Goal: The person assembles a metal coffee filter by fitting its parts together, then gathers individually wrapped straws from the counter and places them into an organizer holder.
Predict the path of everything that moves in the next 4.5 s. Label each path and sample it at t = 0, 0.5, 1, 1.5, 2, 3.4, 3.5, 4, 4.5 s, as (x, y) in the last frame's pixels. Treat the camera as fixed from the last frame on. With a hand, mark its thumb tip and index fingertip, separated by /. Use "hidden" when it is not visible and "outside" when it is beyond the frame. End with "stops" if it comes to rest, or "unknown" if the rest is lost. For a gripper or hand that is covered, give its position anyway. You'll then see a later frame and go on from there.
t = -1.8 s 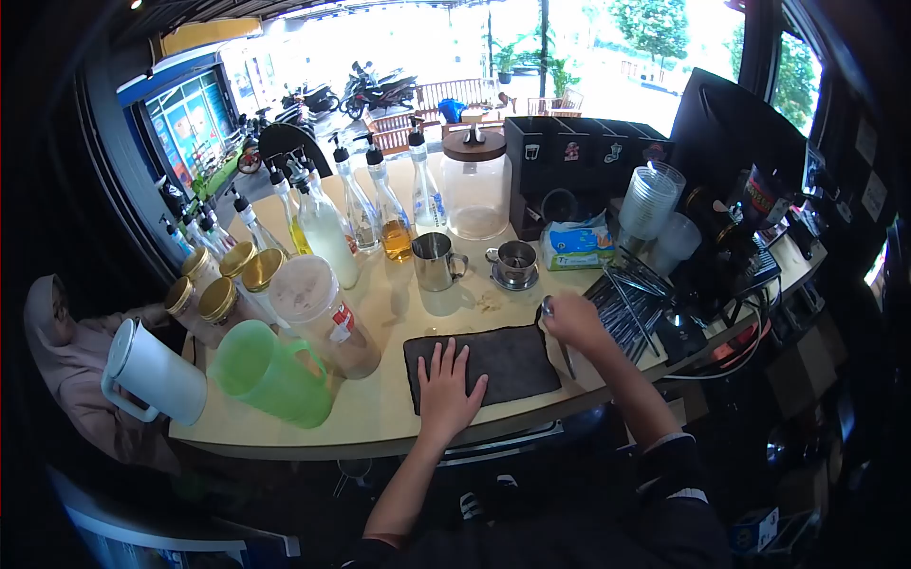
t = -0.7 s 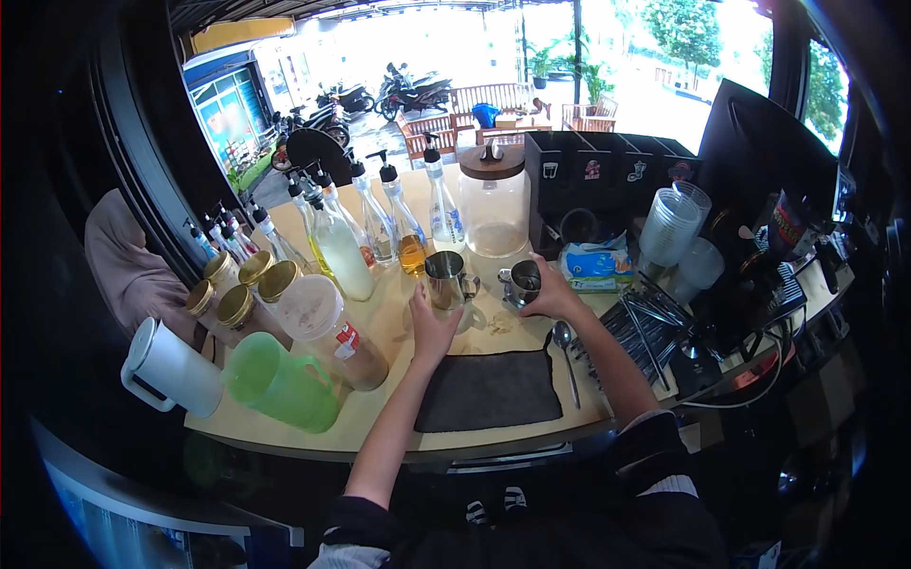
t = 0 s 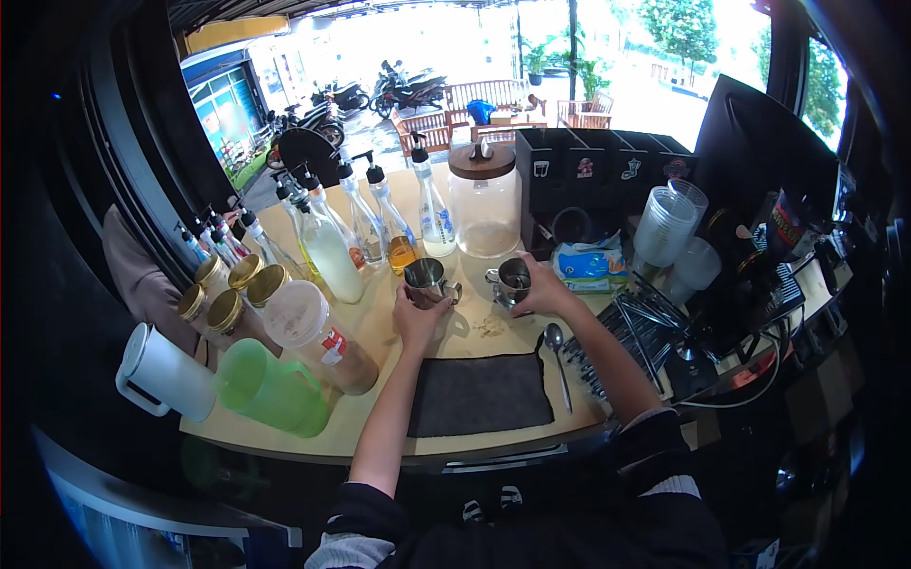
metal coffee filter: (512, 277) (468, 282) (473, 291) (477, 314) (446, 326) (442, 361) (443, 374) (485, 496) (476, 500)
small glass measuring cup: hidden hidden hidden hidden (519, 298) (513, 343) (518, 360) (565, 487) (546, 490)
steel milk pitcher: (426, 282) (387, 296) stops
left hand: (449, 299)/(414, 281) (411, 308)/(374, 295) (433, 342)/(405, 317) (448, 308)/(450, 312) (411, 325)/(418, 328) (404, 357)/(410, 357) (406, 370)/(411, 370) (451, 503)/(453, 497) (457, 508)/(458, 506)
right hand: (514, 311)/(520, 249) (475, 314)/(479, 253) (480, 323)/(477, 255) (492, 350)/(479, 269) (518, 312)/(529, 267) (513, 361)/(524, 300) (517, 379)/(530, 316) (565, 504)/(576, 453) (544, 500)/(557, 479)

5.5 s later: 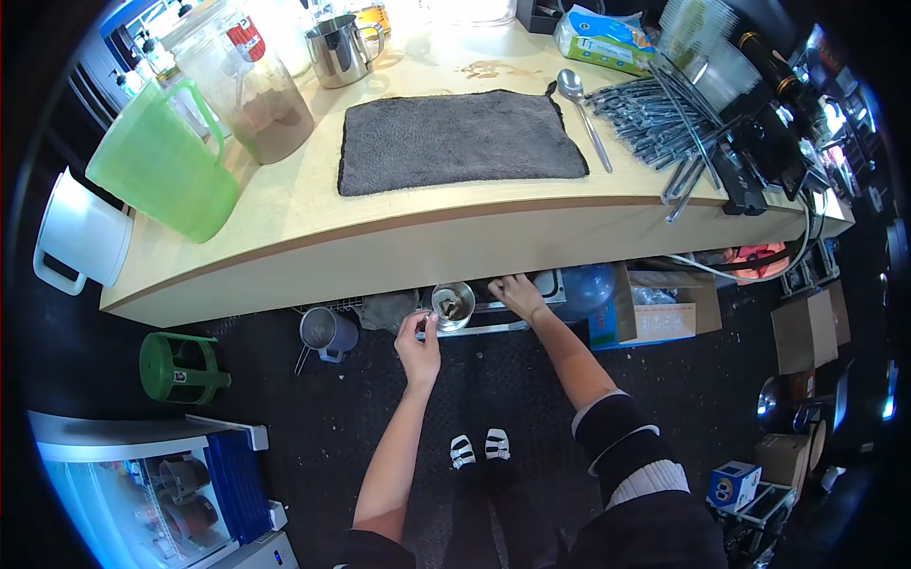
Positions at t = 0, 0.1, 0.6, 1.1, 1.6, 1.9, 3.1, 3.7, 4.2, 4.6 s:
metal coffee filter: (451, 304) (453, 305) (466, 323) (503, 350) (550, 424) (565, 418) (629, 413) (416, 64) (318, 7) (324, 21)
small glass measuring cup: (498, 287) (503, 292) (533, 321) (629, 330) (598, 477) (607, 503) (695, 391) (424, 10) outside outside
left hand: (432, 312)/(429, 313) (434, 312)/(431, 312) (442, 332)/(440, 331) (462, 357)/(461, 352) (507, 418)/(506, 404) (502, 443)/(502, 416) (572, 388)/(566, 358) (328, 125)/(320, 107) (338, 133)/(332, 114) (341, 133)/(334, 116)
right hand: (504, 290)/(499, 279) (509, 283)/(503, 271) (524, 335)/(551, 311) (611, 366)/(659, 321) (624, 483)/(597, 484) (612, 534)/(582, 535) (674, 472)/(759, 275) (419, 66)/outside (307, 6)/outside (313, 21)/outside

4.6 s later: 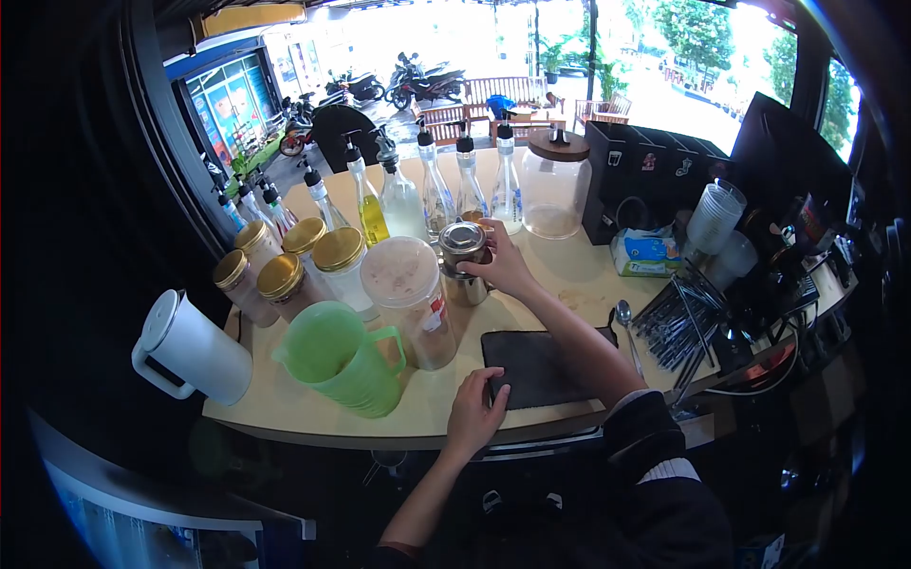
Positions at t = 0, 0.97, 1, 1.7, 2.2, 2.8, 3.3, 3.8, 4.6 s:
long metal spoon: (629, 333) (627, 334) (626, 335) (545, 284) (514, 285) stops
bunch of wrapped black straws: hidden hidden hidden hidden hidden hidden (709, 314) (737, 315) (719, 321)
left hand: (506, 383)/(498, 368) (548, 371)/(541, 354) (549, 371)/(541, 354) (548, 373)/(542, 357) (548, 373)/(543, 359) (545, 358)/(539, 345) (724, 375)/(723, 353) (702, 337)/(703, 320) (706, 335)/(697, 326)
right hand: (460, 264)/(482, 217) (635, 354)/(644, 354) (637, 351)/(645, 353) (559, 307)/(559, 305) (520, 305)/(521, 304) (671, 350)/(677, 335) (715, 335)/(718, 327) (739, 338)/(741, 330) (720, 337)/(724, 326)

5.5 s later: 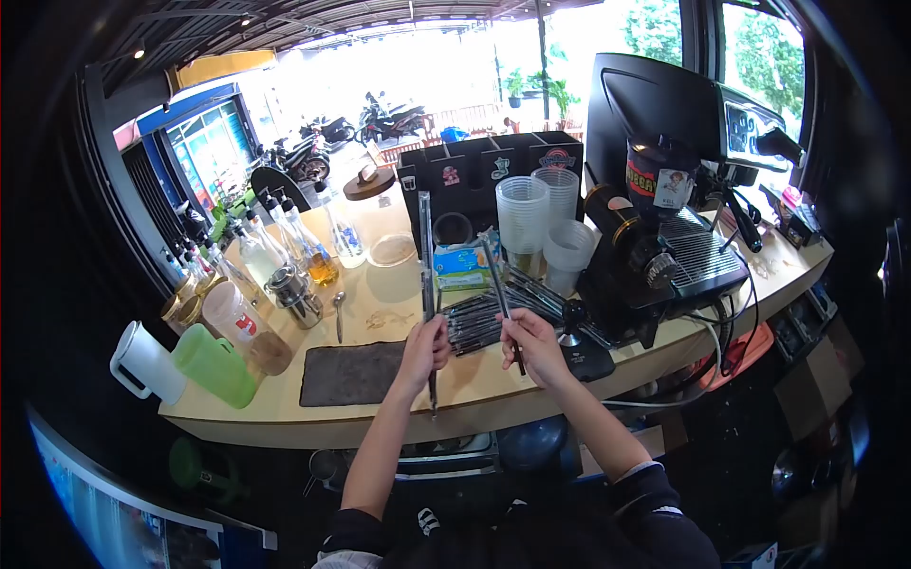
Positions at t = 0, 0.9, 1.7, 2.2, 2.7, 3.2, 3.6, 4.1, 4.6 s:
bunch of wrapped black straws: (503, 302) (442, 294) (359, 306) (357, 316) (370, 337) (383, 312) (364, 294) (360, 321) (360, 315)
left hand: (437, 313)/(441, 329) (460, 301)/(464, 318) (368, 310)/(380, 323) (308, 278)/(330, 280) (342, 315)/(331, 309) (372, 335)/(367, 330) (379, 326)/(383, 334) (340, 335)/(339, 299) (356, 301)/(375, 295)
right hand: (507, 320)/(499, 314) (467, 353)/(473, 338) (376, 347)/(382, 343) (372, 350)/(383, 351) (399, 342)/(408, 333) (399, 321)/(400, 293) (330, 306)/(340, 286) (350, 331)/(352, 336) (364, 327)/(357, 336)

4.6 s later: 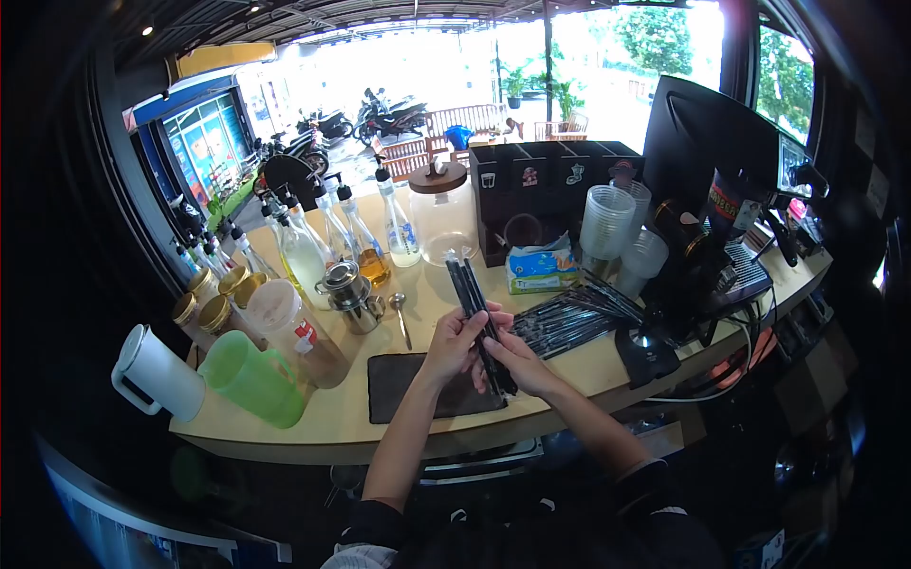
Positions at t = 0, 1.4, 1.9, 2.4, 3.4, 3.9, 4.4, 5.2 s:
bunch of wrapped black straws: (480, 321) (703, 333) (676, 330) (631, 308) (475, 317) (484, 331) (492, 330) (449, 295)
left hand: (481, 306)/(495, 299) (624, 318)/(642, 298) (610, 289)/(616, 279) (544, 276)/(537, 266) (460, 299)/(480, 299) (482, 348)/(499, 331) (447, 326)/(456, 314) (482, 291)/(470, 295)
right hand: (488, 335)/(471, 344) (692, 349)/(685, 354) (665, 345)/(658, 352) (616, 320)/(611, 322) (468, 353)/(469, 336) (481, 355)/(480, 353) (500, 322)/(492, 341) (466, 341)/(472, 315)

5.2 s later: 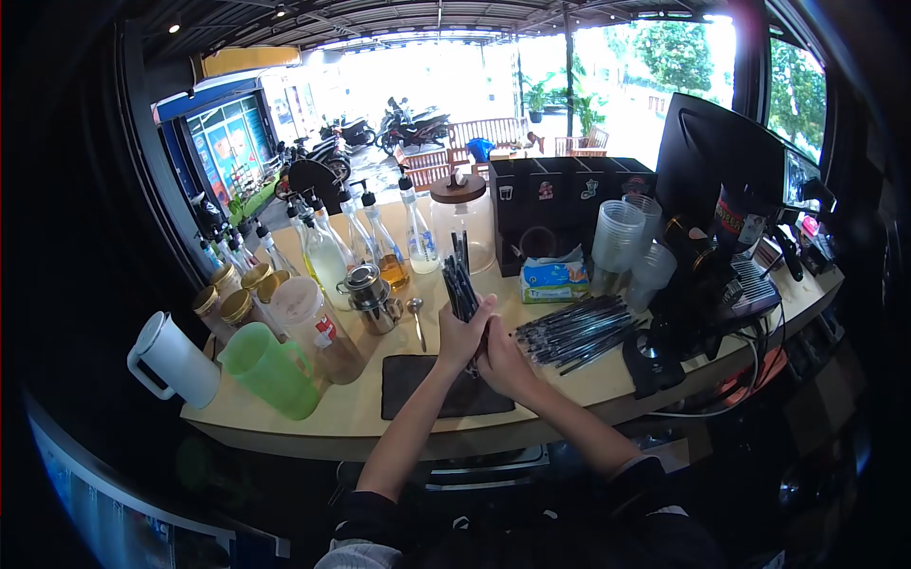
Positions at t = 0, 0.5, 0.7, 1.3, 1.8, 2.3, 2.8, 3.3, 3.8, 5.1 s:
bunch of wrapped black straws: (464, 299) (459, 301) (460, 316) (461, 330) (487, 310) (487, 321) (459, 302) (531, 248) (638, 116) (614, 147)
left hand: (495, 295)/(484, 299) (482, 296)/(478, 305) (488, 319)/(480, 323) (484, 325)/(483, 324) (502, 318)/(506, 301) (501, 324)/(515, 322) (478, 317)/(477, 315) (538, 291)/(534, 270) (582, 216)/(573, 200) (568, 240)/(563, 224)
right hand: (478, 343)/(485, 318) (459, 363)/(474, 319) (481, 369)/(482, 298) (461, 328)/(463, 265) (488, 366)/(484, 346) (508, 370)/(483, 377) (462, 365)/(455, 349) (503, 250)/(507, 232) (632, 90)/(633, 94) (601, 156)/(614, 151)

